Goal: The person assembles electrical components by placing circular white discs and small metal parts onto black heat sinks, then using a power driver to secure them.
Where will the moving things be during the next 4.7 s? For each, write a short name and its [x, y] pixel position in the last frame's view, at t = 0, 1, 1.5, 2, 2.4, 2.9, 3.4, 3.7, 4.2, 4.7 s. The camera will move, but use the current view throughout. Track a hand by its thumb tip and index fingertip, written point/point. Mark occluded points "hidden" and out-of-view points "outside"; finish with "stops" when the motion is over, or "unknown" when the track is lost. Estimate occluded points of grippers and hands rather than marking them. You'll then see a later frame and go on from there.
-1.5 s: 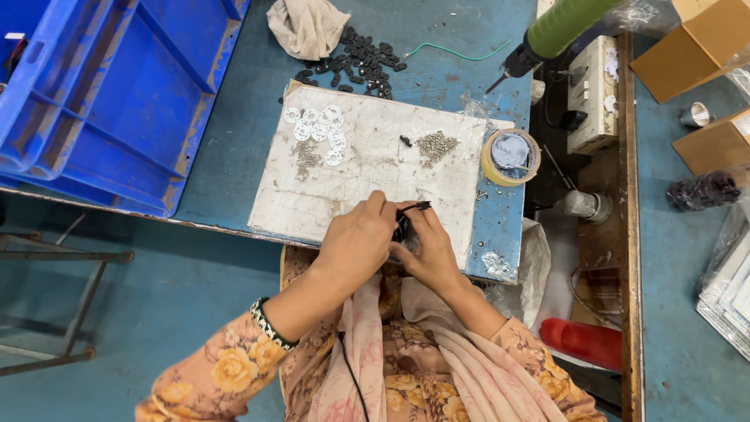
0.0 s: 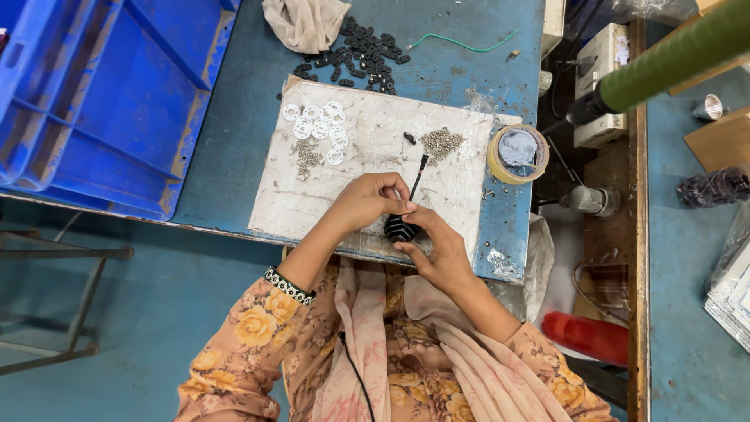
small black plastic clip: hidden hidden hidden [360, 212] [361, 211] [398, 218] hidden hidden hidden hidden
left hand: [412, 208]/[403, 204] [344, 69]/[341, 68] [351, 70]/[345, 62] [361, 217]/[357, 209] [359, 219]/[357, 206] [401, 225]/[402, 212] [402, 221]/[401, 217] [403, 222]/[402, 214] [399, 223]/[400, 215] [403, 228]/[406, 213]
right hand: [397, 244]/[409, 218] [396, 243]/[409, 215] [397, 238]/[411, 211] [393, 242]/[406, 212] [394, 243]/[407, 211] [394, 243]/[408, 204] [393, 245]/[419, 199] [393, 246]/[418, 207] [396, 246]/[414, 221] [396, 245]/[412, 218]

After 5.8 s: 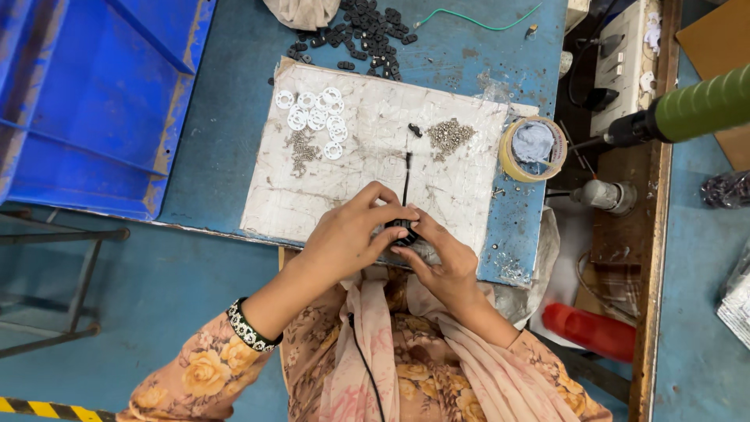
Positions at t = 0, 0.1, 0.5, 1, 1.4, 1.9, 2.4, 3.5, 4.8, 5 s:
black finned heat sink with cable: [402, 232] [403, 232] [406, 232] [409, 233] [420, 242] [421, 242] [408, 229] stops
green electric screwdriver: [691, 110] [691, 110] [691, 110] [691, 110] [691, 110] [691, 110] [691, 110] [691, 110] [666, 119] [655, 157]
right hand: [399, 248]/[416, 219] [398, 248]/[416, 219] [398, 247]/[421, 222] [401, 249]/[427, 218] [405, 252]/[429, 215] [403, 254]/[423, 216] [460, 201]/[456, 192] [431, 217]/[426, 213] outside/[696, 79] outside/[641, 143]

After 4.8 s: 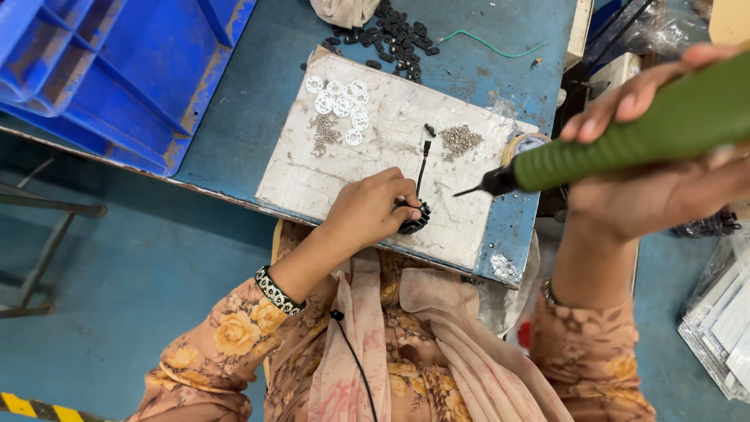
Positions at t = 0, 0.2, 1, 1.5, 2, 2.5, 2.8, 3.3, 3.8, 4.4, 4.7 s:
green electric screwdriver: [645, 129] [635, 157] [615, 151] [604, 140] [588, 120] [616, 152] [643, 162] [680, 249] [700, 283] [704, 291] [698, 287]
left hand: [416, 213]/[409, 205] [417, 213]/[410, 206] [418, 214]/[410, 207] [417, 213]/[409, 208] [413, 211]/[409, 205] [416, 212]/[410, 202] [416, 222]/[413, 194] [426, 192]/[430, 182] [441, 164]/[441, 159] [450, 164]/[447, 161] [415, 188]/[413, 191]
right hand: outside/[672, 87] outside/[632, 130] [731, 203]/[599, 132] [700, 162]/[566, 125] [697, 161]/[533, 117] [729, 178]/[569, 146] outside/[610, 152] outside/[668, 239] outside/[667, 272] outside/[656, 273] outside/[649, 273]

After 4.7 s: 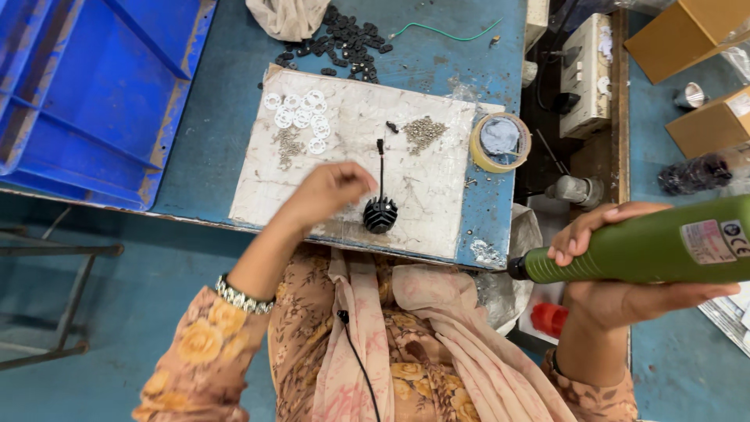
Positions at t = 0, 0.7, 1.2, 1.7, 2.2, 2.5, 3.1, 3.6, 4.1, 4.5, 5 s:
green electric screwdriver: [650, 246] [627, 245] [630, 241] [549, 155] [528, 150] [511, 136] [453, 124] [454, 132] [432, 119] [463, 83] [481, 87]
left hand: [375, 190]/[375, 192] [368, 209]/[362, 209] [361, 205]/[353, 181] [384, 228]/[378, 200] [386, 227]/[381, 201] [387, 229]/[376, 194] stops
right hand: [729, 299]/[611, 237] [709, 296]/[591, 231] [724, 294]/[591, 229] [661, 208]/[527, 137] [646, 192]/[515, 123] [621, 174]/[484, 118] [521, 158]/[427, 108] [513, 162]/[422, 106] [506, 159]/[410, 114] [560, 86]/[442, 82] [595, 80]/[465, 76]

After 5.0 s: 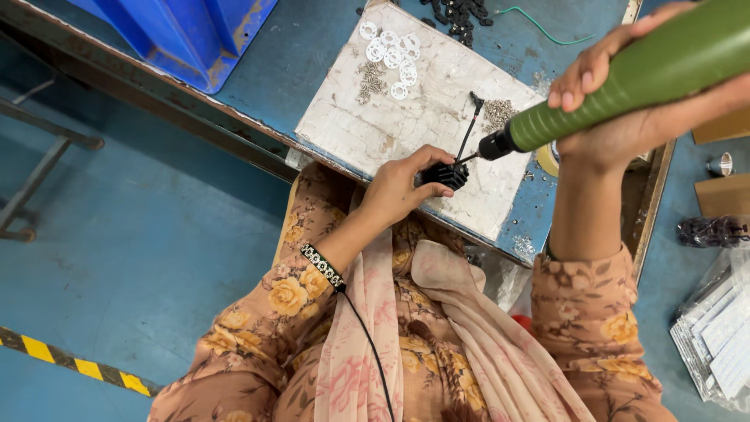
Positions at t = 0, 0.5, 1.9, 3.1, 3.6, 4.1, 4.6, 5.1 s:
green electric screwdriver: [639, 76] [612, 75] [576, 34] [644, 91] [621, 100] [620, 101] [639, 29] [637, 33]
left hand: [453, 193]/[447, 160] [450, 190]/[444, 161] [459, 169]/[450, 142] [453, 197]/[449, 162] [453, 199]/[448, 155] [456, 199]/[447, 156] [453, 191]/[445, 151] [459, 181]/[448, 146]
right hand: outside/[627, 62] [713, 109]/[580, 63] outside/[606, 8] outside/[630, 83] [707, 111]/[601, 77] [729, 145]/[594, 87] outside/[611, 31] outside/[637, 19]

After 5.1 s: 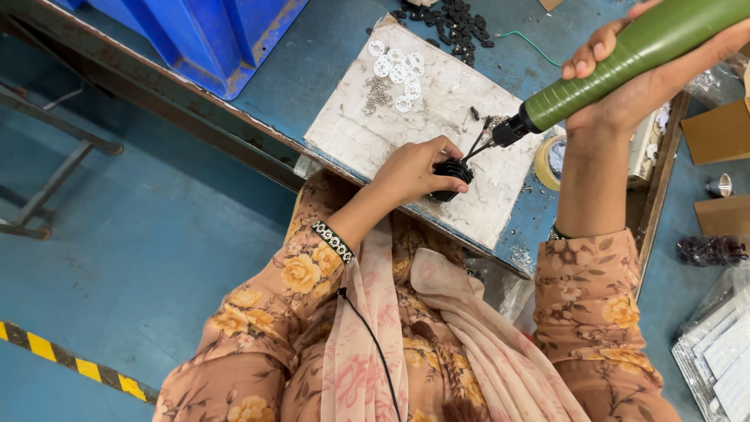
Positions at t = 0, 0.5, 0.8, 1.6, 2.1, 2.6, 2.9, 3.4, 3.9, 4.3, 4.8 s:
green electric screwdriver: [627, 56] [638, 73] [641, 87] [630, 63] [631, 94] [660, 93] [687, 105] [695, 111] [697, 140] stops
left hand: [465, 190]/[454, 158] [460, 200]/[451, 165] [455, 203]/[446, 171] [455, 201]/[446, 168] [456, 203]/[447, 159] [454, 198]/[448, 160] [454, 203]/[452, 159] [454, 173]/[448, 166] [433, 164]/[442, 155] [443, 172]/[444, 166] [440, 177]/[440, 172]
right hand: [735, 57]/[626, 44] [735, 86]/[625, 70] [744, 121]/[614, 85] [731, 97]/[578, 72] [710, 138]/[567, 88] outside/[617, 90] outside/[640, 100] outside/[668, 103] outside/[678, 115] [745, 192]/[654, 116] [735, 192]/[655, 114]

